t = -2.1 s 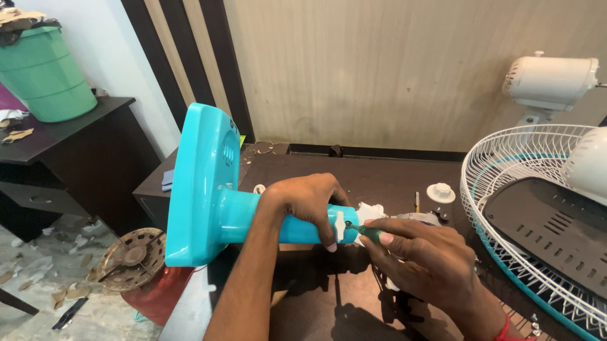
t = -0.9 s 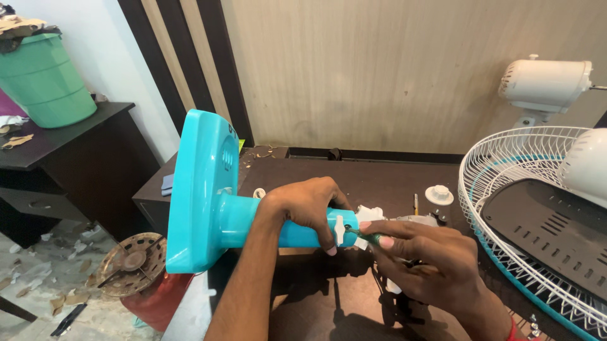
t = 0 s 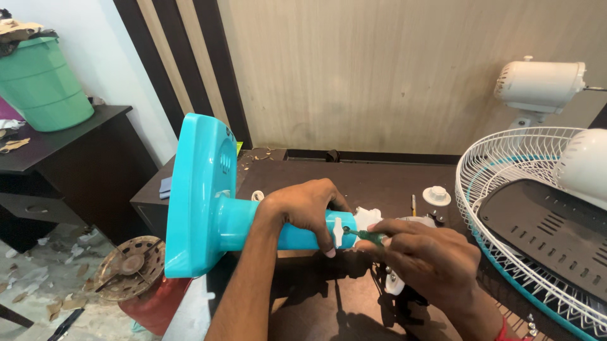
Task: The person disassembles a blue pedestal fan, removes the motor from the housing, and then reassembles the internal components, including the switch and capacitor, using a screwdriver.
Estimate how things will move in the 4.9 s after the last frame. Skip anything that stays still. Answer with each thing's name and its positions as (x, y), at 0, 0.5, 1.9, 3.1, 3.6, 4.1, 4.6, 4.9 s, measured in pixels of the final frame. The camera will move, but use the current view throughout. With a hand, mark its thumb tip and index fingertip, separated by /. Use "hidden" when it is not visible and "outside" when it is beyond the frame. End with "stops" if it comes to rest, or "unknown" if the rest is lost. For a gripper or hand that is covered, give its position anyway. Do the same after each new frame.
right hand: (367, 248)/(389, 245) (371, 255)/(376, 246) (375, 246)/(391, 254) (378, 250)/(385, 244) (363, 252)/(373, 244) (373, 248)/(380, 245) (367, 264)/(374, 245) (376, 243)/(376, 245)

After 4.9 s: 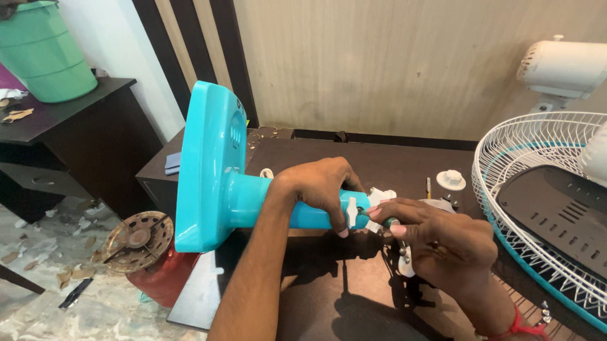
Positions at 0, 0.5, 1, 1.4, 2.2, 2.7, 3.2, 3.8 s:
green-handled screwdriver: (388, 223) (375, 217) (365, 216) (365, 216) (373, 221) (373, 219) (374, 220) (507, 283)
right hand: (392, 225)/(393, 226) (421, 253)/(382, 220) (400, 227)/(407, 230) (402, 232)/(404, 230) (403, 243)/(384, 220) (380, 238)/(402, 233) (381, 229)/(410, 234) (499, 300)/(515, 296)

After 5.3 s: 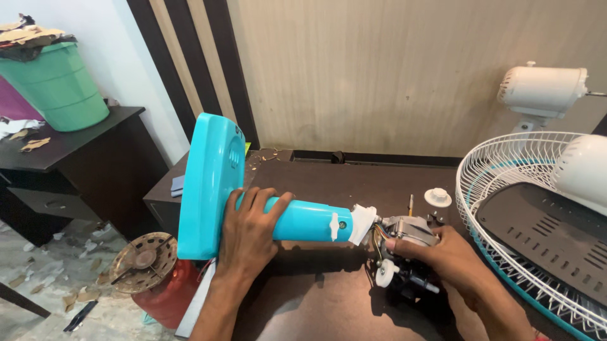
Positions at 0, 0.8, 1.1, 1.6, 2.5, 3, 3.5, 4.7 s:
blue fan stand with attached motor: (261, 216) (267, 188) (266, 218) (261, 250) (252, 240) (249, 230) (255, 235) (263, 237)
left hand: (278, 236)/(289, 193) (282, 191)/(307, 161) (281, 235)/(299, 191) (284, 259)/(282, 216) (267, 234)/(271, 221) (266, 221)/(272, 207) (286, 219)/(292, 211) (167, 164)/(208, 163)
right hand: (391, 243)/(413, 251) (414, 226)/(427, 198) (414, 224)/(447, 174) (395, 213)/(422, 146) (376, 210)/(401, 151) (377, 211)/(408, 155) (382, 209)/(418, 144) (385, 197)/(414, 140)

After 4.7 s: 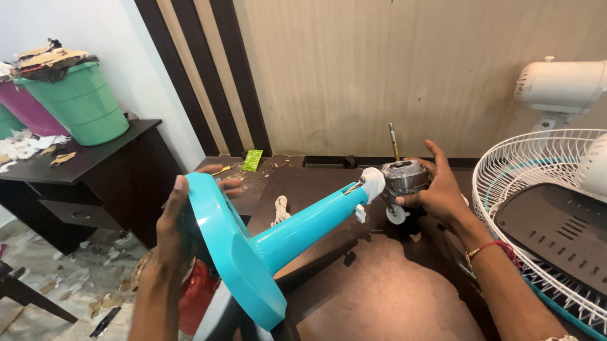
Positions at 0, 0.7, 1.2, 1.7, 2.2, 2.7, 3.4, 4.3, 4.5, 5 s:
blue fan stand with attached motor: (275, 244) (286, 245) (295, 245) (305, 243) (304, 238) (305, 248) (306, 247) (305, 245) (314, 243) (321, 243)
push-button switch with wired capacitor: hidden hidden hidden hidden hidden hidden (221, 300) (207, 260) (235, 273) (242, 285)
left hand: (180, 176)/(220, 173) (190, 174)/(220, 185) (195, 177)/(225, 190) (208, 179)/(236, 187) (206, 172)/(235, 188) (209, 187)/(243, 188) (213, 253)/(196, 255) (206, 244)/(210, 243) (234, 239)/(240, 239) (206, 221)/(247, 217)
right hand: (399, 202)/(427, 142) (395, 191)/(401, 143) (396, 184)/(399, 139) (400, 180)/(419, 135) (345, 284)/(338, 236) (336, 320)/(330, 260) (341, 321)/(335, 270) (336, 319)/(336, 261) (352, 317)/(352, 260) (388, 303)/(372, 237)

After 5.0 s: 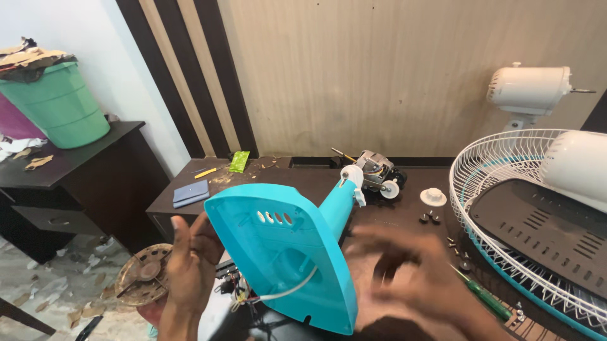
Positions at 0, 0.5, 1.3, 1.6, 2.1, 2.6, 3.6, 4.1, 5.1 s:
blue fan stand with attached motor: (305, 242) (318, 248) (320, 244) (321, 246) (324, 245) (325, 245) (319, 243) (322, 243) (322, 233)
left hand: (191, 223)/(232, 218) (220, 186)/(262, 201) (229, 195)/(255, 206) (230, 197)/(257, 206) (225, 200)/(253, 201) (213, 218)/(233, 227) (212, 220)/(235, 221) (219, 220)/(239, 225) (224, 207)/(246, 210)
right hand: (369, 295)/(353, 232) (396, 201)/(385, 181) (393, 199)/(393, 182) (395, 199)/(398, 187) (391, 196)/(400, 191) (385, 195)/(398, 193) (387, 196)/(387, 156) (387, 182)/(378, 179) (358, 256)/(364, 224)

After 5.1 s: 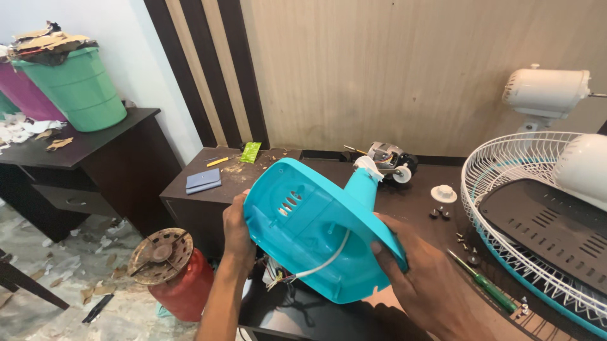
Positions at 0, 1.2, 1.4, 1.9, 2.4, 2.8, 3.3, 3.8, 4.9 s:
blue fan stand with attached motor: (337, 223) (336, 228) (341, 234) (353, 243) (358, 242) stops
push-button switch with wired capacitor: hidden (239, 302) (246, 302) (281, 285) (291, 266) stops
left hand: (241, 195)/(262, 199) (238, 320)/(232, 293) (240, 318)/(232, 288) (280, 296)/(263, 261) (290, 277)/(274, 243) (298, 278)/(280, 249) (294, 276)/(273, 250) (299, 276)/(280, 255) (306, 275)/(286, 256)
right hand: (373, 245)/(380, 215) (390, 241)/(387, 214) (405, 251)/(396, 212) (404, 249)/(396, 207) (456, 244)/(467, 205) (529, 274)/(530, 266) (539, 328)/(541, 302) (532, 320)/(534, 299) (528, 312)/(540, 299)

